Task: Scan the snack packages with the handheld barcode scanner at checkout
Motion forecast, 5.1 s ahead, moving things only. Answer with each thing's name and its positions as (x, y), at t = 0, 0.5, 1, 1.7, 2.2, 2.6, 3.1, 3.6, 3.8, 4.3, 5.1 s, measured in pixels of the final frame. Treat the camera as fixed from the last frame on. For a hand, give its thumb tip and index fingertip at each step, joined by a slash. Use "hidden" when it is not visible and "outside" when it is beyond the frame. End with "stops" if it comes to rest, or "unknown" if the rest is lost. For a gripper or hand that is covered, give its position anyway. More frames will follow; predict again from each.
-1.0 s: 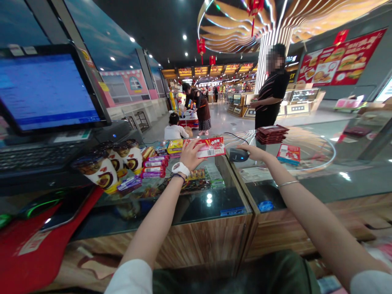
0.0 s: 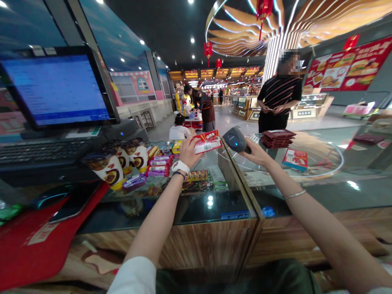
red and white snack package: (206, 142) (203, 144) (203, 145) (205, 144) (208, 144) (212, 146) (217, 150) (208, 146) (199, 143) (195, 145) (195, 145)
dark handheld barcode scanner: (236, 140) (224, 155) (223, 155) (238, 152) (243, 157) stops
left hand: (203, 151)/(201, 140) (199, 154)/(199, 141) (199, 153)/(199, 141) (201, 152)/(201, 141) (204, 154)/(203, 143) (206, 156)/(206, 144) (208, 159)/(212, 147) (203, 154)/(206, 149) (197, 151)/(200, 148) (190, 156)/(193, 153) (187, 157)/(192, 152)
right hand: (238, 152)/(235, 143) (229, 163)/(228, 158) (229, 163)/(228, 158) (244, 158)/(237, 151) (248, 160)/(240, 156) (240, 154)/(231, 141) (228, 159)/(224, 148) (214, 151)/(210, 149) (205, 148)/(202, 148) (199, 155)/(197, 152) (203, 157)/(197, 150)

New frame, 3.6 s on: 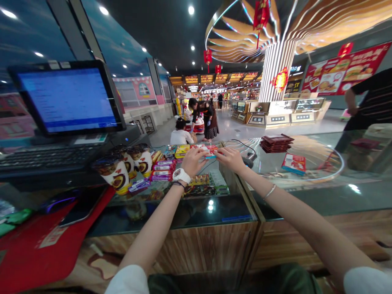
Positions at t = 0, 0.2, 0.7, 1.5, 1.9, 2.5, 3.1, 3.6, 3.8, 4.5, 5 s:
red and white snack package: (210, 151) (202, 148) (198, 151) (198, 150) stops
red and white snack package: (295, 163) (295, 163) (295, 163) (295, 163) (295, 163) (295, 163) (295, 163) (295, 163) (296, 156) (299, 157) (283, 145)
left hand: (206, 159)/(209, 154) (200, 156)/(203, 153) (193, 160)/(195, 158) (190, 162)/(195, 157) (191, 162)/(195, 156) (227, 166)/(230, 154) (277, 172)/(280, 161) (287, 170)/(288, 158) (286, 170)/(287, 159) (286, 164)/(291, 161) (266, 160)/(273, 153)
right hand: (216, 156)/(213, 154) (207, 153)/(205, 153) (201, 160)/(199, 157) (205, 162)/(200, 155) (205, 162)/(200, 154) (237, 165)/(234, 150) (290, 171)/(288, 157) (297, 174)/(298, 160) (296, 174)/(295, 161) (305, 169)/(299, 166) (294, 157)/(286, 154)

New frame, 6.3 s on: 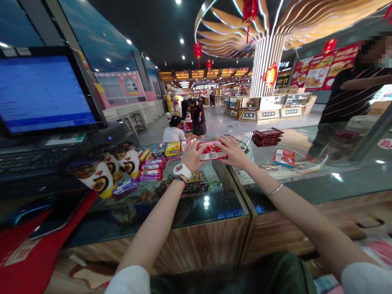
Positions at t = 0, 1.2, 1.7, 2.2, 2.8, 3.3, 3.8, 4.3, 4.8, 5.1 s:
red and white snack package: (211, 151) (208, 150) (207, 150) (199, 146) (196, 146) (195, 147) (195, 147) (199, 147) (201, 147) (208, 149)
dark handheld barcode scanner: hidden (235, 157) (233, 150) (230, 142) (219, 152) (216, 155) (219, 150) (233, 155) (236, 158) (232, 158)
left hand: (202, 160)/(208, 145) (202, 160)/(205, 148) (200, 160)/(204, 148) (195, 156)/(196, 144) (193, 156)/(194, 144) (191, 157)/(192, 146) (191, 156)/(193, 145) (194, 156)/(195, 145) (196, 158)/(197, 146) (201, 160)/(204, 146)
right hand: (219, 160)/(214, 145) (247, 154)/(234, 148) unknown

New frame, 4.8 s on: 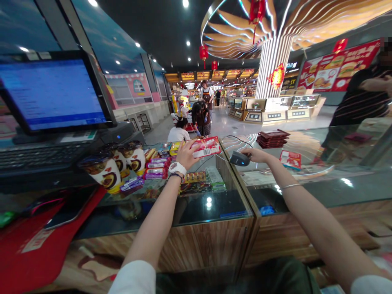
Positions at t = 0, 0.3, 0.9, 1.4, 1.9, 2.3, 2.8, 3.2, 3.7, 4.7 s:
red and white snack package: (205, 147) (212, 148) (214, 153) (209, 150) (195, 144) (193, 146) (193, 146) (192, 145) (192, 142) (192, 142)
left hand: (200, 157)/(202, 145) (205, 159)/(208, 146) (206, 163)/(211, 149) (209, 154)/(213, 151) (187, 147)/(192, 144) (189, 155)/(190, 151) (190, 159)/(192, 152) (189, 160)/(193, 153) (188, 161)/(191, 152) (246, 169)/(251, 156)
right hand: (246, 160)/(236, 156) (238, 151)/(230, 137) (227, 154)/(219, 151) (217, 154)/(213, 150) (197, 145)/(197, 143) (194, 151)/(195, 150) (199, 157)/(195, 152) (200, 158)/(195, 154) (201, 160)/(195, 154) (256, 164)/(251, 149)

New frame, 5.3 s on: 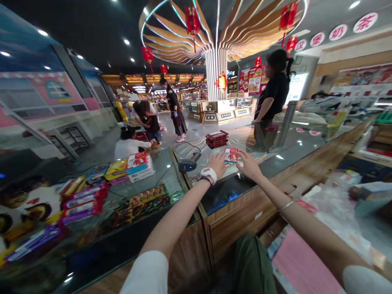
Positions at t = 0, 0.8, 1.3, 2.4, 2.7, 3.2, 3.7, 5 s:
red and white snack package: (232, 155) (234, 156) (236, 160) (171, 161) (163, 166) (160, 167) (155, 166) (145, 166)
dark handheld barcode scanner: (188, 164) (188, 164) (188, 164) (188, 164) (188, 164) (188, 164) (190, 168) (160, 173)
left hand: (225, 167)/(227, 156) (227, 165)/(231, 163) (227, 166)/(232, 155) (166, 173)/(165, 157) (158, 179)/(158, 163) (155, 178)/(157, 165) (150, 177)/(151, 163) (140, 178)/(140, 164)
right hand: (237, 163)/(234, 152) (234, 164)/(238, 161) (235, 166)/(239, 160) (184, 167)/(174, 156) (178, 171)/(165, 161) (193, 155)/(184, 147) (199, 166)/(188, 165) (180, 175)/(178, 169)

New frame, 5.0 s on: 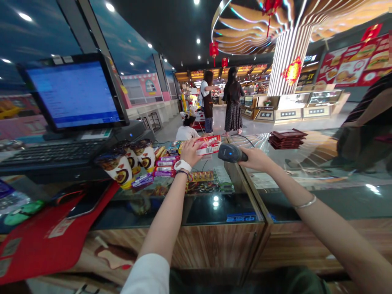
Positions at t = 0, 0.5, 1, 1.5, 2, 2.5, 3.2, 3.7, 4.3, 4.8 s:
red and white snack package: (207, 145) (207, 145) (209, 143) (215, 148) (220, 149) (223, 155) (213, 138) (202, 141) stops
dark handheld barcode scanner: (231, 154) (231, 154) (245, 146) (250, 157) stops
left hand: (202, 154)/(204, 143) (201, 154)/(204, 143) (206, 154)/(205, 142) (210, 159)/(211, 146) (214, 160)/(216, 147) (214, 164)/(220, 149) (195, 142)/(197, 136) (197, 146)/(198, 142) (196, 149)/(197, 149) (194, 151)/(196, 148)
right hand: (239, 162)/(237, 156) (239, 162)/(237, 156) (248, 155)/(243, 146) (254, 163)/(247, 157) (255, 153)/(244, 145) (239, 153)/(232, 150) (227, 144)/(223, 141) (208, 145)/(205, 143) (210, 151)/(207, 146) (210, 154)/(205, 146)

